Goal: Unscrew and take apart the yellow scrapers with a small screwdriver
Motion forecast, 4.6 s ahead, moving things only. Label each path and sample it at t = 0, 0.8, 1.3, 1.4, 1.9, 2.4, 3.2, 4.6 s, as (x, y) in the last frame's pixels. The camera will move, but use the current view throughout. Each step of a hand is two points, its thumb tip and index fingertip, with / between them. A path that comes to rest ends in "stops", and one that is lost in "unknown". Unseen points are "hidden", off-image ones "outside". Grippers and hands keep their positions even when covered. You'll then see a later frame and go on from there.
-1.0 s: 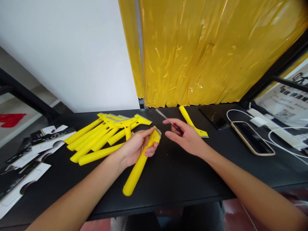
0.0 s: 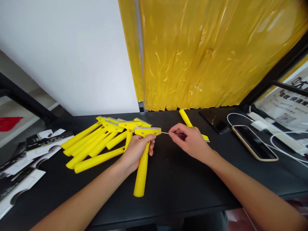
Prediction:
yellow scraper: (143, 158) (141, 155) (140, 155) (140, 155) (139, 155) (138, 155) (149, 165) (146, 167)
yellow scraper: (129, 136) hidden hidden hidden hidden hidden (128, 148) (134, 148)
metal scraper blade: (148, 128) (147, 125) (147, 125) (147, 124) (147, 125) (146, 124) (147, 132) (156, 137)
left hand: (157, 135)/(154, 141) (156, 134)/(151, 143) (157, 135)/(151, 144) (157, 134)/(151, 143) (156, 134)/(150, 145) (154, 134)/(149, 144) (159, 140)/(156, 152) (160, 136)/(157, 154)
right hand: (171, 135)/(171, 136) (172, 132)/(173, 135) (171, 133)/(173, 135) (171, 133)/(173, 135) (171, 133)/(173, 135) (175, 129)/(170, 127) (174, 132)/(184, 141) (178, 139)/(176, 139)

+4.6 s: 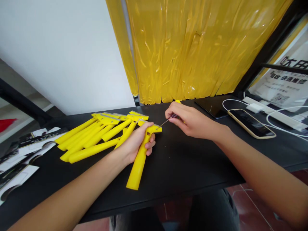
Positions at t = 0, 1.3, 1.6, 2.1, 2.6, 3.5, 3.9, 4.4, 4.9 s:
small red-handled screwdriver: (169, 119) (172, 119) (173, 119) (174, 119) (171, 119) (174, 123) (178, 122) (179, 121) (173, 121)
yellow scraper: (142, 153) (144, 152) (143, 153) (143, 154) (149, 155) (143, 154) (142, 154) (143, 156) (145, 156)
metal scraper blade: (150, 123) (152, 124) (152, 124) (156, 125) (156, 125) (154, 126) (157, 127) (161, 128) (161, 127)
left hand: (155, 122)/(152, 139) (157, 129)/(157, 132) (156, 125)/(159, 132) (160, 127)/(163, 135) (160, 128)/(162, 141) (156, 129)/(161, 136) (159, 131)/(163, 136) (159, 127)/(162, 139) (162, 132)/(160, 135)
right hand: (172, 121)/(170, 121) (171, 119)/(163, 104) (170, 119)/(163, 105) (169, 118)/(164, 104) (166, 116)/(160, 111) (171, 122)/(164, 114) (172, 121)/(166, 113) (174, 118)/(168, 112) (174, 118)/(169, 114)

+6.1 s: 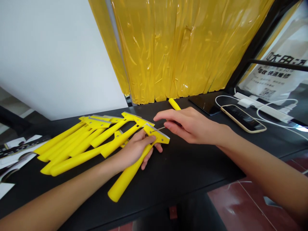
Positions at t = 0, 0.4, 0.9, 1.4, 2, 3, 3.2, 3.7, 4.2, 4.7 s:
small red-handled screwdriver: (165, 127) (166, 127) (165, 129) (168, 125) (166, 124) (163, 124) (161, 120) (163, 120) (163, 121) (170, 119)
yellow scraper: (136, 163) (134, 160) (139, 163) (139, 164) (139, 163) (138, 154) (138, 151) (141, 154) stops
metal scraper blade: (158, 131) (157, 130) (158, 131) (160, 133) (159, 132) (146, 120) (143, 118) (144, 120) (147, 122) (158, 123)
left hand: (158, 135)/(159, 143) (156, 133)/(158, 145) (159, 135)/(158, 141) (160, 138)/(160, 141) (159, 137)/(157, 140) (149, 126)/(146, 127) (149, 125)/(145, 127) (148, 129)/(146, 134) (150, 129)/(146, 130) (155, 131)/(152, 130)
right hand: (167, 127)/(155, 120) (170, 130)/(153, 118) (167, 126)/(156, 114) (167, 123)/(164, 114) (169, 122)/(173, 121) (164, 128)/(156, 119) (164, 121)/(160, 119) (164, 120)/(165, 119) (166, 118)/(161, 113) (170, 117)/(164, 105)

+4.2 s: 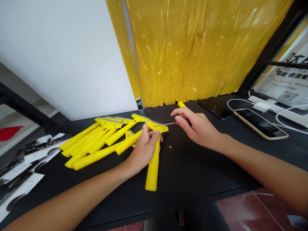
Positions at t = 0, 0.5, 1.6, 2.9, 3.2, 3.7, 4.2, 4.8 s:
small red-handled screwdriver: (174, 123) (182, 121) (181, 126) (181, 124) (182, 126) (182, 125) (180, 124) (173, 120)
yellow scraper: (155, 154) (155, 154) (153, 161) (152, 160) (152, 161) (153, 157) (154, 158) (155, 152)
metal scraper blade: (158, 123) (168, 125) (174, 136) (174, 137) (175, 138) (174, 134) (168, 129) (171, 120)
left hand: (160, 130)/(156, 132) (166, 133)/(163, 131) (171, 140)/(171, 139) (171, 139)/(167, 139) (171, 139)/(169, 139) (169, 137)/(167, 136) (167, 134)/(163, 135) (171, 131)/(165, 131)
right hand: (177, 121)/(172, 116) (182, 119)/(176, 107) (182, 128)/(176, 121) (181, 126)/(172, 112) (182, 125)/(173, 115) (183, 125)/(173, 111) (180, 124)/(173, 117) (179, 120)/(168, 116)

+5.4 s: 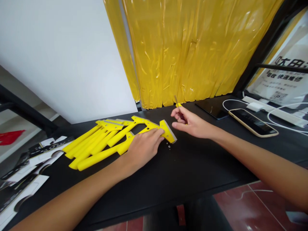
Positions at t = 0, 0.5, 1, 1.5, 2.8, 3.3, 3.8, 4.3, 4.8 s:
small red-handled screwdriver: (179, 108) (169, 125) (167, 125) (168, 125) (175, 133) (174, 139) (175, 131) (174, 128) (188, 113)
yellow scraper: (180, 107) (180, 107) (180, 107) (180, 107) (180, 107) (180, 107) (180, 107) (180, 107) (186, 114)
yellow plastic clamp plate: hidden (170, 132) (170, 133) (170, 129) (175, 117) stops
metal scraper blade: (170, 130) (172, 133) (172, 133) (173, 138) (174, 138) (173, 136) (174, 136) (174, 131) (176, 130)
left hand: (162, 139)/(164, 136) (163, 140)/(163, 134) (161, 139)/(161, 134) (161, 140)/(162, 134) (159, 137)/(158, 133) (158, 137)/(160, 134) (159, 138)/(161, 134) (158, 138)/(159, 134) (157, 134)/(158, 129)
right hand: (173, 125)/(171, 118) (175, 147)/(162, 120) (174, 146)/(161, 122) (175, 142)/(163, 119) (173, 136)/(164, 134) (173, 140)/(166, 137) (176, 143)/(169, 133) (177, 135)/(170, 129) (185, 117)/(186, 113)

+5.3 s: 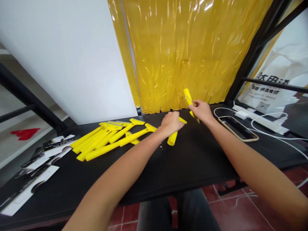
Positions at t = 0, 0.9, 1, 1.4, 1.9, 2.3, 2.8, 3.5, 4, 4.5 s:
small red-handled screwdriver: (192, 101) (166, 114) (164, 116) (175, 116) (161, 124) (163, 120) (163, 122) (165, 123) (167, 125) (163, 127)
yellow scraper: (173, 132) (187, 123) stops
yellow scraper: (192, 105) (166, 122) (162, 128) (151, 119) (135, 133) (135, 137) (128, 135) (132, 136) (136, 138) (140, 138)
yellow scraper: (138, 135) (138, 135) (138, 135) (144, 139) (150, 143) (154, 139) (141, 144) (138, 150) stops
left hand: (182, 124)/(179, 118) (168, 140)/(177, 132) (170, 138)/(177, 130) (159, 124)/(154, 119) (147, 121)/(145, 123) (149, 128)/(147, 130) (146, 129)/(142, 134) (148, 124)/(142, 130) (152, 126)/(145, 132) (155, 127)/(149, 134)
right hand: (189, 106)/(190, 104) (166, 120)/(168, 127) (164, 123)/(167, 131) (173, 111)/(171, 120) (164, 125)/(158, 125) (166, 121)/(163, 124) (165, 123)/(163, 124) (164, 125)/(161, 126) (164, 126)/(160, 127) (163, 126)/(169, 135)

